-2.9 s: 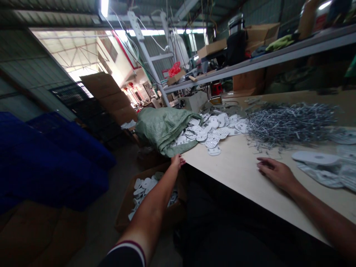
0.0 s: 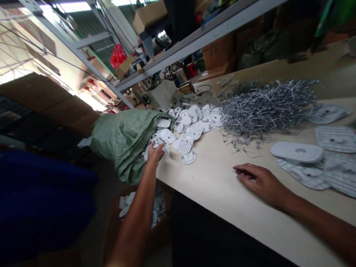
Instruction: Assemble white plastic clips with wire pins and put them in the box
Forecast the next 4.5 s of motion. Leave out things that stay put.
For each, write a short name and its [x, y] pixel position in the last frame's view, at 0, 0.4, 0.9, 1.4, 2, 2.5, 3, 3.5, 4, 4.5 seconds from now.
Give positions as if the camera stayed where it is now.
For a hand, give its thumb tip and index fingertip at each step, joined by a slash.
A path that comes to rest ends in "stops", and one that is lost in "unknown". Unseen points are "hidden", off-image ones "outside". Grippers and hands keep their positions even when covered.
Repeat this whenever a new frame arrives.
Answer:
white plastic clip half with hinge tabs: hidden [178, 169] [189, 175] [190, 177] [192, 178] [190, 177] [188, 177] [185, 177] [182, 178] [182, 178]
right hand: [238, 176]/[233, 170] [224, 183]/[219, 175] [199, 192]/[195, 185] [201, 190]/[195, 186] [201, 189]/[195, 186] [208, 187]/[206, 188] [195, 185]/[199, 182] [199, 187]/[205, 183] [198, 190]/[196, 194] [198, 190]/[197, 194]

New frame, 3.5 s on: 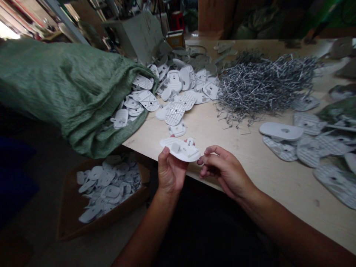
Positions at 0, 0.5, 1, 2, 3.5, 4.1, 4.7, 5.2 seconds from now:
white plastic clip half with hinge tabs: [181, 150] [180, 150] [180, 150] [182, 152] [189, 155] [191, 159] [194, 166] [186, 160]
left hand: [167, 145]/[174, 136] [168, 149]/[173, 133] [168, 149]/[173, 133] [168, 148]/[177, 136] [176, 148]/[187, 143] [180, 153]/[189, 146] [185, 162]/[190, 152] [167, 152]/[187, 143]
right hand: [202, 160]/[204, 156] [201, 164]/[197, 168] [201, 164]/[198, 168] [203, 170]/[200, 174] [208, 168]/[202, 163] [213, 176]/[208, 167] [222, 185]/[214, 175] [236, 182]/[226, 184]

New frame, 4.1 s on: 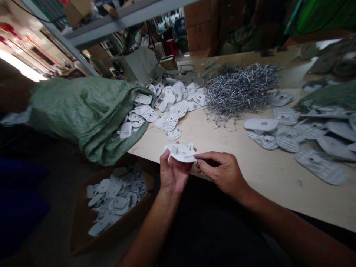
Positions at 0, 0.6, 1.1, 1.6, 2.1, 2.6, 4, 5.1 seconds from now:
white plastic clip half with hinge tabs: [181, 153] [182, 156] [175, 153] [181, 156] [186, 154] [183, 145] [180, 147] [170, 150]
smooth white plastic clip half: [261, 124] [261, 124] [261, 124] [261, 124] [261, 124] [261, 124] [254, 119] [204, 144]
left hand: [170, 147]/[179, 143] [172, 152]/[179, 146] [159, 146]/[175, 139] [171, 143]/[190, 140] [178, 142]/[197, 149] [174, 135]/[179, 131] [173, 134]/[185, 134] [160, 136]/[174, 136]
right hand: [197, 162]/[193, 156] [204, 168]/[197, 161] [212, 162]/[207, 168] [205, 163]/[202, 155] [194, 149]/[197, 153] [189, 147]/[189, 151] [260, 116]/[268, 109] [202, 155]/[201, 133]

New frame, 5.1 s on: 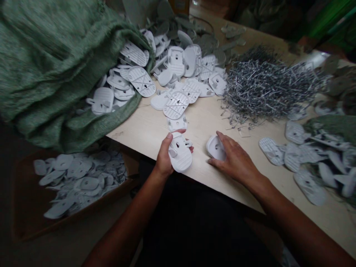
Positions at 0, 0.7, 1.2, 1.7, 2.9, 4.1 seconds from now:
white plastic clip half with hinge tabs: [180, 152] [184, 151] [187, 149] [193, 150] [199, 158] [197, 142]
smooth white plastic clip half: [217, 148] [207, 147] [204, 149] [212, 152] [209, 156] [199, 131]
left hand: [171, 132]/[184, 131] [182, 137]/[188, 131] [178, 132]/[192, 127] [187, 135]/[198, 128] [191, 129]/[194, 128] [174, 134]/[172, 130]
right hand: [211, 159]/[216, 133] [205, 164]/[204, 131] [196, 170]/[206, 130] [199, 173]/[213, 132] [214, 164]/[199, 144] [249, 136]/[249, 129]

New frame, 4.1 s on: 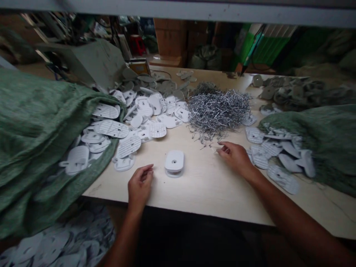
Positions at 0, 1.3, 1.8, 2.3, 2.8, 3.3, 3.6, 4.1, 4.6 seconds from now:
white plastic clip half with hinge tabs: [174, 171] [174, 171] [174, 171] [174, 171] [176, 170] [180, 174] [181, 173] [183, 170] [175, 186]
smooth white plastic clip half: [175, 160] [175, 160] [175, 160] [175, 160] [176, 158] [180, 162] [181, 162] [182, 160] [173, 172]
bent wire pin: [217, 146] [175, 192] [174, 187] [174, 184] [175, 180] [178, 177] hidden hidden hidden
left hand: [153, 171]/[153, 166] [174, 191]/[174, 195] [170, 185]/[171, 189] [169, 181]/[165, 168] [170, 177]/[172, 158] [172, 176]/[177, 163] [173, 173]/[177, 164] [177, 170]/[178, 164] [169, 184]/[166, 174]
right hand: [219, 150]/[218, 144] [181, 187]/[182, 190] [176, 184]/[178, 185] [177, 179]/[181, 178] [179, 173]/[186, 172] [184, 175]/[191, 168] [188, 173]/[193, 164] [190, 166]/[188, 160] [187, 172]/[188, 158]

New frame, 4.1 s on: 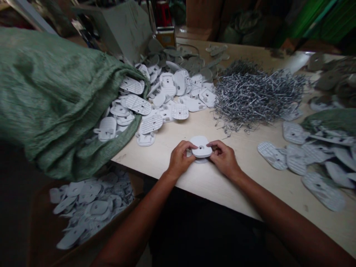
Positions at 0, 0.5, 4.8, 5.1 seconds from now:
white plastic clip half with hinge tabs: [200, 156] [191, 170] hidden hidden
smooth white plastic clip half: [201, 146] [189, 157] hidden hidden
white plastic clip half with hinge tabs: hidden hidden [189, 101] [187, 114]
left hand: [195, 155]/[196, 150] [185, 167]/[184, 157] unknown
right hand: [209, 154]/[207, 147] [205, 159]/[208, 145] [185, 110]/[180, 102] [194, 107]/[189, 103]

